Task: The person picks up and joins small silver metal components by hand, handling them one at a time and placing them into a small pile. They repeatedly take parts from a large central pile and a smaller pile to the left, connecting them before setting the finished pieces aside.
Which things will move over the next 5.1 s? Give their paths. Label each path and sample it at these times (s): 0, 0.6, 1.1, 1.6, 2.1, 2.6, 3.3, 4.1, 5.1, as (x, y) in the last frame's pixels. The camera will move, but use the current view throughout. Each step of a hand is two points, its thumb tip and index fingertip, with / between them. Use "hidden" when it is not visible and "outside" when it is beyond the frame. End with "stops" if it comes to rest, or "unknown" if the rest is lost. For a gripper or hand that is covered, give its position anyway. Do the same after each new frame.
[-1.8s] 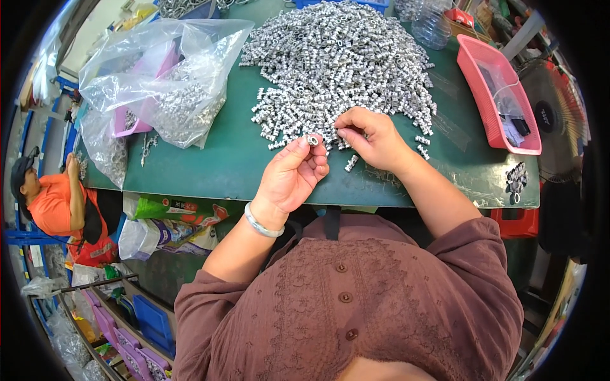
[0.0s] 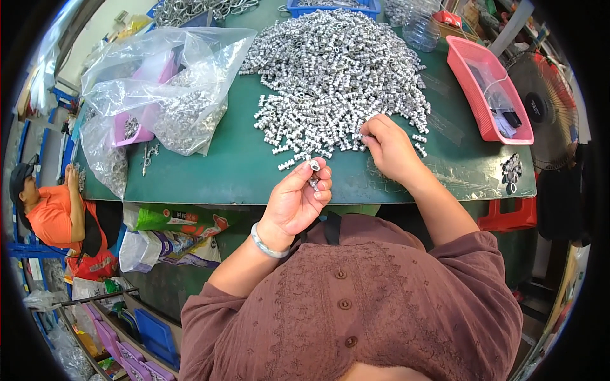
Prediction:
small silver metal component: (315, 165) (318, 162) (320, 167) (322, 164) (320, 163) (314, 164) (299, 164) (295, 162) (300, 160)
right hand: (367, 139)/(365, 132) (339, 168)/(332, 162) (335, 174)/(330, 165) (337, 163)/(330, 159) (335, 162)/(329, 158) (327, 161)/(322, 158) (312, 162)/(306, 159) (310, 164)/(302, 160) (313, 160)/(308, 156)

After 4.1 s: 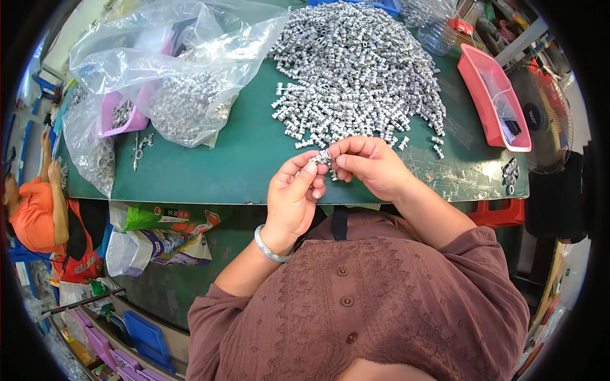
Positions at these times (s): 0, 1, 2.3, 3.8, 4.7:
small silver metal component: (321, 157) (334, 156) (368, 140) (345, 125) (366, 138)
left hand: (309, 164)/(314, 152) (322, 159)/(329, 149) (359, 140)/(373, 137) (323, 128)/(339, 129) (352, 132)/(362, 123)
right hand: (339, 160)/(330, 155) (352, 157)/(345, 152) (478, 115)/(473, 89) (372, 124)/(365, 114) (385, 142)/(377, 137)

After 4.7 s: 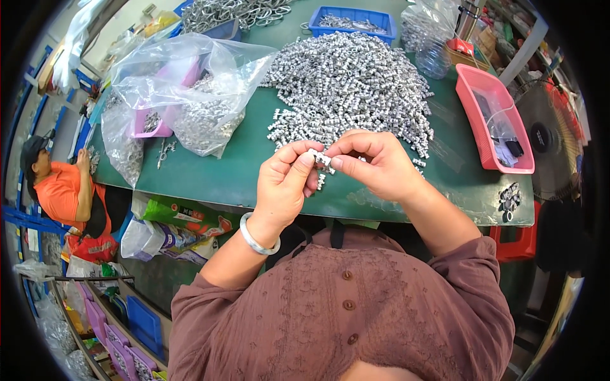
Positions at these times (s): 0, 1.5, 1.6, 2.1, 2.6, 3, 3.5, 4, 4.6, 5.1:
small silver metal component: hidden (331, 164) (330, 166) (319, 167) hidden hidden hidden hidden hidden hidden
handful of silver metal components: hidden (317, 183) (319, 183) (312, 184) (296, 182) (291, 198) (302, 205) stops
small silver metal component: hidden hidden hidden hidden hidden (330, 174) (332, 181) (313, 184) hidden hidden
left hand: (309, 153)/(321, 146) (311, 165)/(321, 159) (314, 165)/(325, 161) (306, 165)/(318, 163) (286, 168)/(300, 167) (292, 180)/(300, 176) (312, 185)/(317, 177) (305, 179)/(315, 179) (314, 192)/(317, 184) (302, 180)/(312, 182)
right hand: (335, 162)/(329, 157) (344, 170)/(341, 161) (343, 172)/(338, 162) (355, 165)/(352, 152) (340, 178)/(341, 173) (344, 179)/(344, 177) (344, 183)/(347, 180) (331, 196)/(327, 184) (329, 192)/(332, 188) (331, 189)/(328, 182)

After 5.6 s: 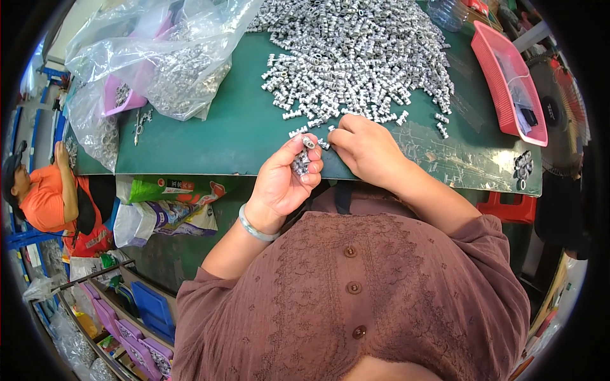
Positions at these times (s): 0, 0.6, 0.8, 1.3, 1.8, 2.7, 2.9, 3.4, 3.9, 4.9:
handful of silver metal components: (301, 163) (297, 168) (305, 170) (299, 165) (303, 160) (288, 165) (266, 168) (283, 173) (291, 165) (305, 166)
small silver metal component: (324, 144) (324, 142) (324, 144) (308, 141) hidden hidden hidden hidden hidden hidden
small silver metal component: hidden hidden hidden (297, 132) (297, 132) (297, 132) (297, 132) (304, 142) (299, 142) hidden
small silver metal component: hidden hidden hidden hidden hidden hidden hidden hidden (317, 125) (324, 140)
left hand: (297, 136)/(310, 140) (300, 145)/(306, 137) (307, 143)/(318, 138) (298, 138)/(310, 139) (294, 140)/(310, 131) (274, 149)/(291, 143) (254, 149)/(267, 142) (287, 150)/(293, 132) (284, 134)/(297, 137) (313, 147)/(316, 129)
right hand: (338, 149)/(340, 143) (336, 148)/(341, 140) (334, 152)/(337, 139) (343, 141)/(348, 135) (342, 143)/(343, 131) (326, 139)/(317, 128) (316, 135)/(308, 123) (316, 141)/(310, 139) (334, 135)/(328, 119) (338, 138)/(331, 136)

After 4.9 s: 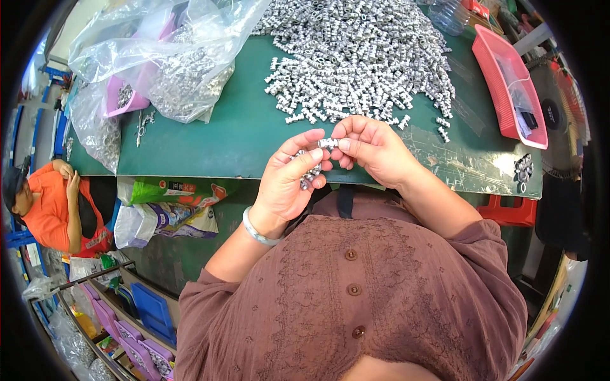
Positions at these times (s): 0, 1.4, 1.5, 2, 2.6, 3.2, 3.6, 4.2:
handful of silver metal components: (309, 170) (306, 162) (305, 161) (305, 168) (313, 165) (319, 166) (315, 163) (319, 157)
small silver metal component: (328, 144) (325, 148) (324, 148) (310, 144) hidden hidden hidden hidden
small silver metal component: hidden hidden hidden (342, 130) (342, 136) (328, 144) hidden hidden
small silver metal component: hidden hidden hidden hidden hidden (354, 124) (354, 124) (347, 139)
left hand: (317, 151)/(319, 133) (320, 151)/(320, 141) (322, 152)/(322, 142) (301, 138)/(312, 137) (308, 141)/(321, 138) (315, 140)/(325, 135) (307, 137)/(321, 135) (336, 151)/(333, 132)
right hand: (341, 142)/(335, 140) (339, 148)/(335, 144) (339, 148)/(335, 144) (353, 137)/(354, 129) (350, 143)/(354, 138) (360, 138)/(364, 124) (363, 133)/(365, 123) (358, 140)/(357, 137)

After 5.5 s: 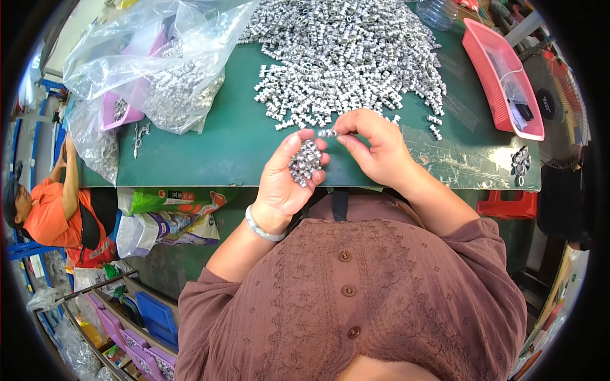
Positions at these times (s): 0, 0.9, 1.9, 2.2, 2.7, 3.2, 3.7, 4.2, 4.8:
small silver metal component: (327, 133) (306, 139) hidden hidden hidden hidden hidden hidden hidden
small silver metal component: hidden hidden hidden hidden hidden hidden hidden (338, 137) (323, 142)
left hand: (292, 137)/(307, 133) (295, 136)/(306, 135) (159, 18)/(154, 18) (189, 18)/(183, 10) (312, 129)/(310, 95) (316, 155)/(318, 123) (319, 141)/(313, 122) (325, 142)/(327, 135) (313, 147)/(315, 137)
right hand: (343, 142)/(343, 132) (369, 127)/(369, 121) (382, 121)/(383, 117) (377, 120)/(376, 102) (355, 132)/(352, 120) (342, 108)/(342, 99) (352, 114)/(350, 107) (346, 140)/(348, 128) (340, 146)/(337, 124)

